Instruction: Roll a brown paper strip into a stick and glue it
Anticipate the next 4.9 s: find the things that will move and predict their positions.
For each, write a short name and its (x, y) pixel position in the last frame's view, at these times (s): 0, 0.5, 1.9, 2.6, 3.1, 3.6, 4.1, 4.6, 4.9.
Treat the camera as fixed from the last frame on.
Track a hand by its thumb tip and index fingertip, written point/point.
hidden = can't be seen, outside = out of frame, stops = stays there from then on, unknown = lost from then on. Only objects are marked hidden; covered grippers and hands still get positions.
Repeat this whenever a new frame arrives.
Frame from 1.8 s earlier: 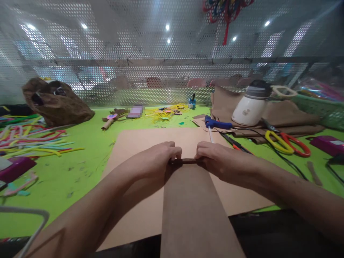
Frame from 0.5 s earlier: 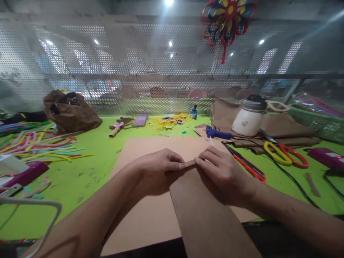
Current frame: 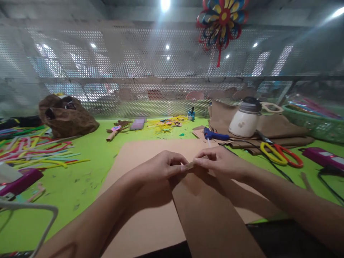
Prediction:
brown paper strip: (209, 212) (204, 208) (204, 207) (202, 204) (209, 205) (197, 214) (188, 220) (188, 221) (189, 224)
left hand: (192, 171)/(188, 178) (191, 172)/(191, 175) (185, 167)/(187, 170) (183, 159)/(183, 163) (192, 169)/(190, 173) unknown
right hand: (195, 162)/(194, 164) (197, 170)/(200, 172) (198, 161)/(196, 164) (203, 156)/(198, 161) (202, 176)/(190, 168) unknown

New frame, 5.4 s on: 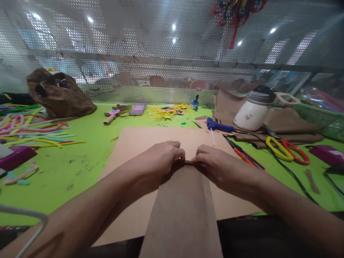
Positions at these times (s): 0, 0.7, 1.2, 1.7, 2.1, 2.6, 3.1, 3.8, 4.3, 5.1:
brown paper strip: (184, 211) (185, 215) (182, 207) (194, 200) (203, 195) (203, 190) (204, 186) (211, 188) (206, 192) (220, 199)
left hand: (174, 164)/(182, 167) (172, 165)/(179, 170) (181, 148)/(178, 157) (189, 158)/(181, 166) (191, 155)/(188, 162) (195, 154)/(192, 161) (191, 159)/(197, 158) (191, 154)/(187, 163) (194, 155)/(189, 160) (192, 157)/(182, 165)
right hand: (199, 168)/(194, 172) (202, 169)/(197, 174) (197, 166)/(195, 170) (196, 160)/(188, 159) (203, 141)/(201, 153) (199, 146)/(200, 151) (204, 147)/(200, 147) (206, 141)/(207, 151) (201, 143)/(204, 151) (205, 141)/(201, 151)

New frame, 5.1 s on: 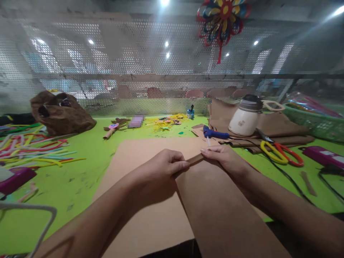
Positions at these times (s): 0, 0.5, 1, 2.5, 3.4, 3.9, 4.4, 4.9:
brown paper strip: (220, 208) (225, 213) (262, 203) (195, 226) (200, 225) (199, 226) (197, 219) (194, 220)
left hand: (191, 167)/(182, 175) (194, 170)/(183, 180) (192, 163)/(191, 167) (187, 171)/(186, 175) (184, 170)/(185, 178) (185, 175)/(185, 180) (177, 170)/(176, 171) (182, 167)/(177, 173)
right hand: (201, 151)/(199, 160) (212, 172)/(197, 154) (205, 166)/(199, 169) (188, 170)/(191, 175) (204, 173)/(205, 180) (206, 173)/(206, 179) (205, 175)/(209, 180) (202, 174)/(205, 180)

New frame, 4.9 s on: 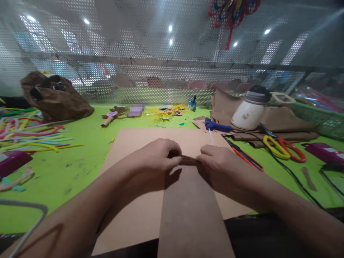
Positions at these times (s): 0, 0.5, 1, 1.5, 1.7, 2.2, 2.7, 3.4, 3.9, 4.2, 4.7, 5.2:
brown paper strip: (192, 209) (192, 203) (196, 204) (198, 193) (195, 192) (197, 192) (198, 194) (209, 198) (208, 193) (206, 192) (191, 194) (188, 188)
left hand: (182, 158)/(177, 163) (178, 159)/(186, 162) (191, 159)/(180, 167) (190, 158)/(190, 163) (190, 158)/(192, 162) (192, 157)/(194, 161) (191, 156)/(193, 161) (185, 159)/(177, 169) (183, 152)/(181, 161) (183, 151)/(180, 160) (173, 152)/(170, 159) (175, 148)/(173, 154)
right hand: (203, 165)/(205, 171) (196, 165)/(185, 156) (195, 157)/(187, 154) (200, 155)/(194, 150) (198, 155)/(196, 154) (200, 154)/(198, 155) (197, 152)/(195, 152) (199, 148)/(201, 154) (202, 144)/(204, 150) (202, 143)/(202, 150) (199, 151)/(201, 157) (197, 147)/(199, 155)

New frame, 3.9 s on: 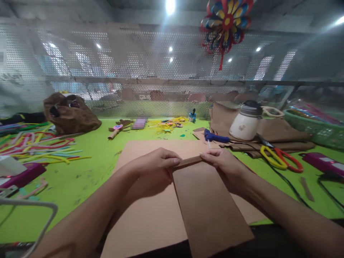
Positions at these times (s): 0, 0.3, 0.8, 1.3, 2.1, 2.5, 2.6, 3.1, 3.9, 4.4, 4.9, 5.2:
brown paper strip: (207, 202) (206, 202) (192, 204) (190, 198) (191, 196) (159, 193) (177, 200) (184, 215) (186, 217) stops
left hand: (184, 163)/(182, 171) (183, 162)/(181, 171) (175, 163)/(172, 170) (177, 159)/(174, 165) (176, 161)/(180, 163) (183, 160)/(182, 166) (177, 150)/(180, 156) (180, 172)/(179, 174) (181, 170)/(181, 175) (183, 170)/(181, 176) (173, 176)/(181, 175) (171, 175)/(182, 175)
right hand: (200, 155)/(203, 161) (200, 154)/(201, 161) (198, 161)/(201, 168) (197, 158)/(199, 165) (191, 164)/(176, 159) (190, 161)/(184, 167) (189, 168)/(188, 175) (185, 172)/(183, 174) (189, 173)/(192, 179) (195, 173)/(199, 178) (204, 176)/(201, 180) (202, 175)/(202, 181)

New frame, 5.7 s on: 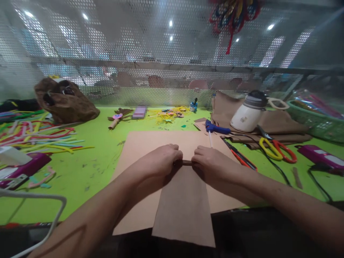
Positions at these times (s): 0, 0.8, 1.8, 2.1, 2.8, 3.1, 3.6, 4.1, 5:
brown paper strip: (184, 202) (189, 193) (194, 181) (193, 176) (198, 175) (205, 179) (204, 181) (204, 187) (210, 188)
left hand: (174, 164)/(179, 168) (184, 155)/(178, 162) (191, 152)/(191, 158) (190, 152)/(193, 153) (188, 149)/(185, 158) (188, 151)/(185, 162) (188, 156)/(181, 166) (193, 153)/(189, 162) (191, 159)/(187, 167)
right hand: (195, 165)/(198, 169) (188, 158)/(186, 161) (195, 146)/(193, 147) (197, 145)/(195, 148) (199, 142)/(197, 145) (200, 140)/(199, 143) (198, 143)/(202, 149) (194, 148)/(195, 153) (204, 165)/(190, 153)

